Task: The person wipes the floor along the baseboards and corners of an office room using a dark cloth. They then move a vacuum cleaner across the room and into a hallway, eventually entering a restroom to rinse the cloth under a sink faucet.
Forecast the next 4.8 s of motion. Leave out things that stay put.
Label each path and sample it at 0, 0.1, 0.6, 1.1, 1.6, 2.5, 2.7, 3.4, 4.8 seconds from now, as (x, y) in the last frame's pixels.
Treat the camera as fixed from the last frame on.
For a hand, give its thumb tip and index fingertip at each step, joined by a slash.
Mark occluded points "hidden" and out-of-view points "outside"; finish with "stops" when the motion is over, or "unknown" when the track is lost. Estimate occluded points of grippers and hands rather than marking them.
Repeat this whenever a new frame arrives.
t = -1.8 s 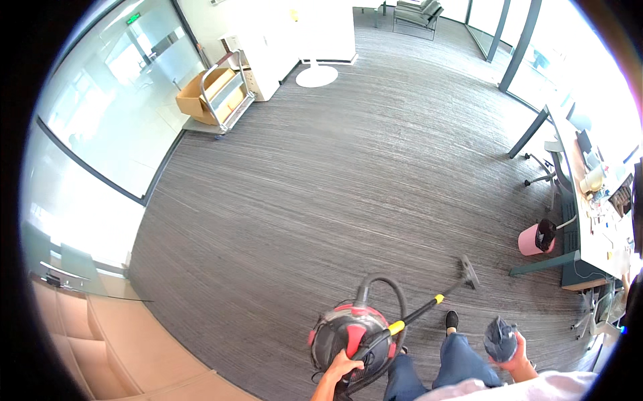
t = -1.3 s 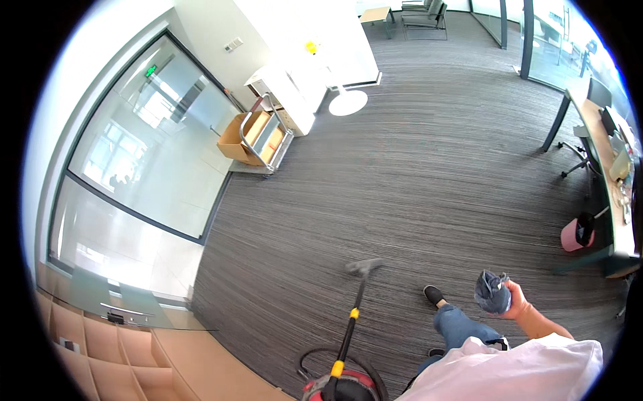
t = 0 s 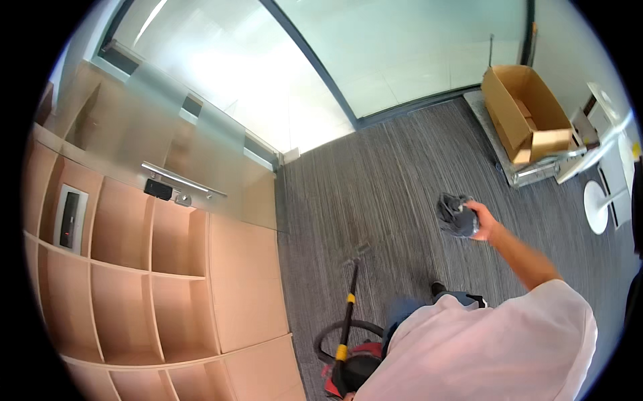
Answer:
red and black vacuum cleaner: (354, 369) (352, 359) (295, 215) (262, 112) (256, 76) (294, 37) (279, 48) (288, 62) (264, 72)
dark gray cloth: (457, 216) (446, 199) (414, 120) (379, 94) (329, 88) (273, 86) (276, 83) (269, 80) hidden
left hand: (355, 384)/(351, 382) (352, 374)/(348, 372) (291, 239)/(290, 243) (259, 129)/(259, 132) (256, 82)/(256, 85) (278, 46)/(280, 47) (276, 48)/(278, 50) (287, 67)/(287, 69) (244, 132)/(246, 133)
right hand: (471, 207)/(457, 211) (453, 187)/(442, 192) (420, 110)/(413, 116) (384, 87)/(380, 94) (340, 95)/(342, 101) (275, 84)/(276, 87) (278, 81)/(277, 84) (271, 77)/(272, 81) (269, 63)/(270, 66)

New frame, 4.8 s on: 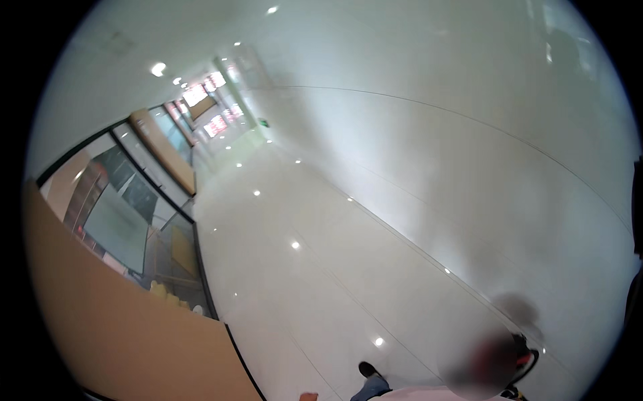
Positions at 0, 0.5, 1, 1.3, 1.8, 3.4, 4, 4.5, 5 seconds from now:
dark gray cloth: hidden (441, 299) (324, 183) (300, 166) (256, 136) (244, 114) (251, 100) (252, 97) (256, 99)
left hand: (315, 395)/(314, 399) (280, 330)/(281, 333) (254, 315)/(257, 319) (227, 267)/(229, 270) (217, 206)/(218, 209) (222, 133)/(223, 135) (229, 127)/(229, 128) (245, 102)/(245, 103) (245, 114)/(245, 116)
right hand: (513, 383)/(505, 384) (444, 290)/(440, 294) (326, 175)/(325, 179) (302, 159)/(300, 163) (259, 132)/(257, 134) (245, 112)/(245, 113) (251, 99)/(251, 100) (253, 96)/(254, 96) (256, 99)/(257, 98)

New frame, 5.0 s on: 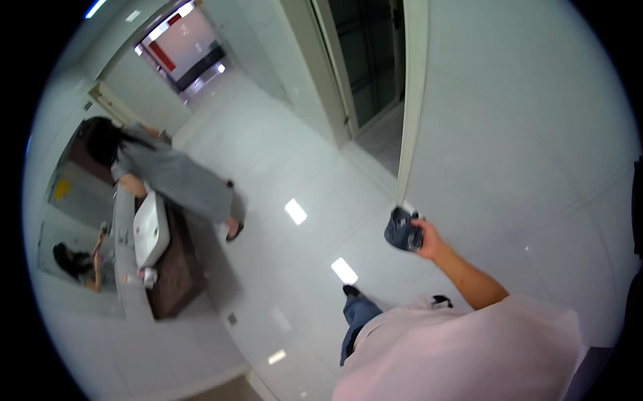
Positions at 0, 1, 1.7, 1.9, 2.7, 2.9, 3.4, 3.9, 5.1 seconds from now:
dark gray cloth: (403, 230) (439, 294) (536, 249) (559, 228) (568, 127) (554, 116) (528, 115) (527, 117) (526, 111)
left hand: (334, 392)/(340, 393) (317, 235)/(315, 236) (446, 157)/(446, 158) (487, 130)/(487, 131) (543, 87)/(542, 90) (540, 89)/(538, 91) (536, 92)/(531, 92) (536, 109)/(533, 111) (526, 112)/(526, 113)
right hand: (413, 223)/(403, 224) (449, 302)/(448, 292) (543, 256)/(541, 251) (567, 233)/(565, 230) (572, 126)/(569, 127) (556, 114)/(554, 115) (533, 114)/(531, 118) (526, 114)/(526, 116) (543, 91)/(540, 87)

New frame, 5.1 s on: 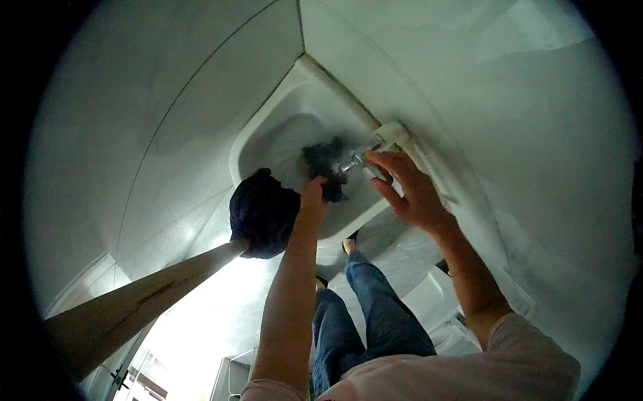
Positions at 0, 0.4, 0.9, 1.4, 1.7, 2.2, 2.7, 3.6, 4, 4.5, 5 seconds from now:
dark gray cloth: (325, 168) (325, 180) (331, 171) (311, 168) (327, 185) (333, 185) (350, 158) (327, 170) (340, 196) (325, 172) (327, 158)
left hand: (321, 178)/(324, 175) (319, 167)/(329, 167) (319, 144)/(308, 148) (356, 177)/(345, 159) (319, 162)/(320, 160) (330, 160)/(320, 161) (355, 171)/(343, 159) (323, 169)/(316, 157) (336, 159)/(324, 147) (358, 188)/(347, 171) (341, 182)/(337, 173)
right hand: (377, 182)/(372, 155) (354, 175)/(345, 173) (342, 164)/(334, 155) (355, 174)/(346, 162) (349, 173)/(338, 169) (347, 176)/(338, 172) (347, 169)/(339, 165) (350, 163)/(340, 146) (340, 168)/(334, 160) (349, 159)/(337, 157) (354, 145)/(337, 149)

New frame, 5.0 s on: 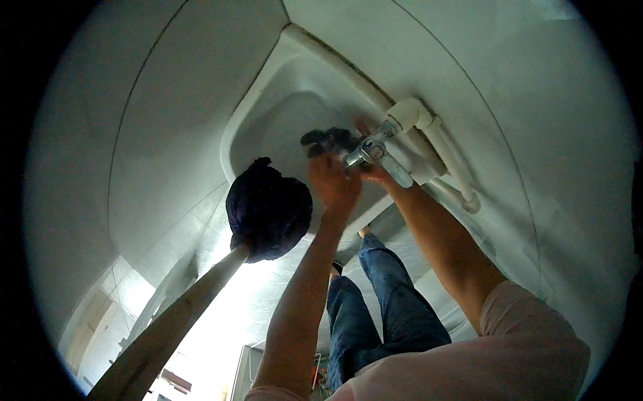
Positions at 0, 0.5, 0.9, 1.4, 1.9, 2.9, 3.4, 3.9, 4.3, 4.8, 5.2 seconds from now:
dark gray cloth: (330, 142) (330, 158) (340, 172) (325, 146) (335, 157) (331, 170) (341, 172) (348, 150) (343, 162) (333, 162) (349, 164)
left hand: (348, 167)/(343, 159) (326, 147)/(326, 146) (326, 137)/(316, 129) (370, 170)/(367, 152) (357, 173)/(350, 159) (319, 130)/(315, 130) (332, 135)/(325, 130) (380, 173)/(371, 157) (329, 150)/(323, 149) (323, 128)/(322, 123) (375, 182)/(368, 170)
right hand: (358, 126)/(339, 132) (361, 134)/(342, 137) (349, 154)/(332, 151) (349, 153)/(340, 154) (345, 152)/(328, 154) (345, 156)/(337, 153) (346, 154)/(332, 157) (353, 138)/(338, 144) (362, 136)/(345, 137) (342, 146)/(332, 146) (346, 159)/(330, 156)

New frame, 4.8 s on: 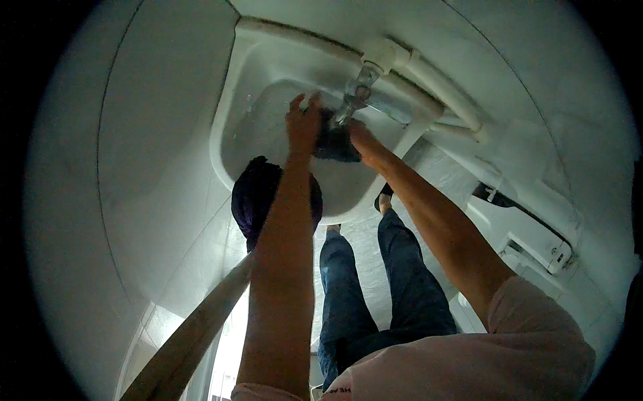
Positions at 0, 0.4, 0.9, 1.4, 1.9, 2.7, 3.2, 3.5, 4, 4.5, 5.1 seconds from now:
dark gray cloth: (335, 138) (350, 134) (350, 133) (342, 138) (331, 146) (360, 139) (355, 136) (346, 136) (340, 139) (358, 139) (324, 139)
left hand: (314, 107)/(312, 103) (381, 143)/(370, 133) (354, 130)/(344, 127) (321, 116)/(328, 122) (320, 130)/(309, 120) (347, 132)/(337, 129) (337, 120)/(327, 113) (328, 120)/(330, 114) (295, 126)/(290, 121) (348, 149)/(340, 138) (320, 150)/(312, 138)
right hand: (339, 121)/(329, 124) (346, 131)/(330, 133) (354, 135)/(340, 120) (371, 107)/(350, 109) (346, 120)/(334, 122) (362, 108)/(344, 116) (352, 115)/(348, 103) (374, 100)/(351, 110) (350, 127)/(354, 110) (363, 134)/(365, 126) (335, 147)/(330, 142)

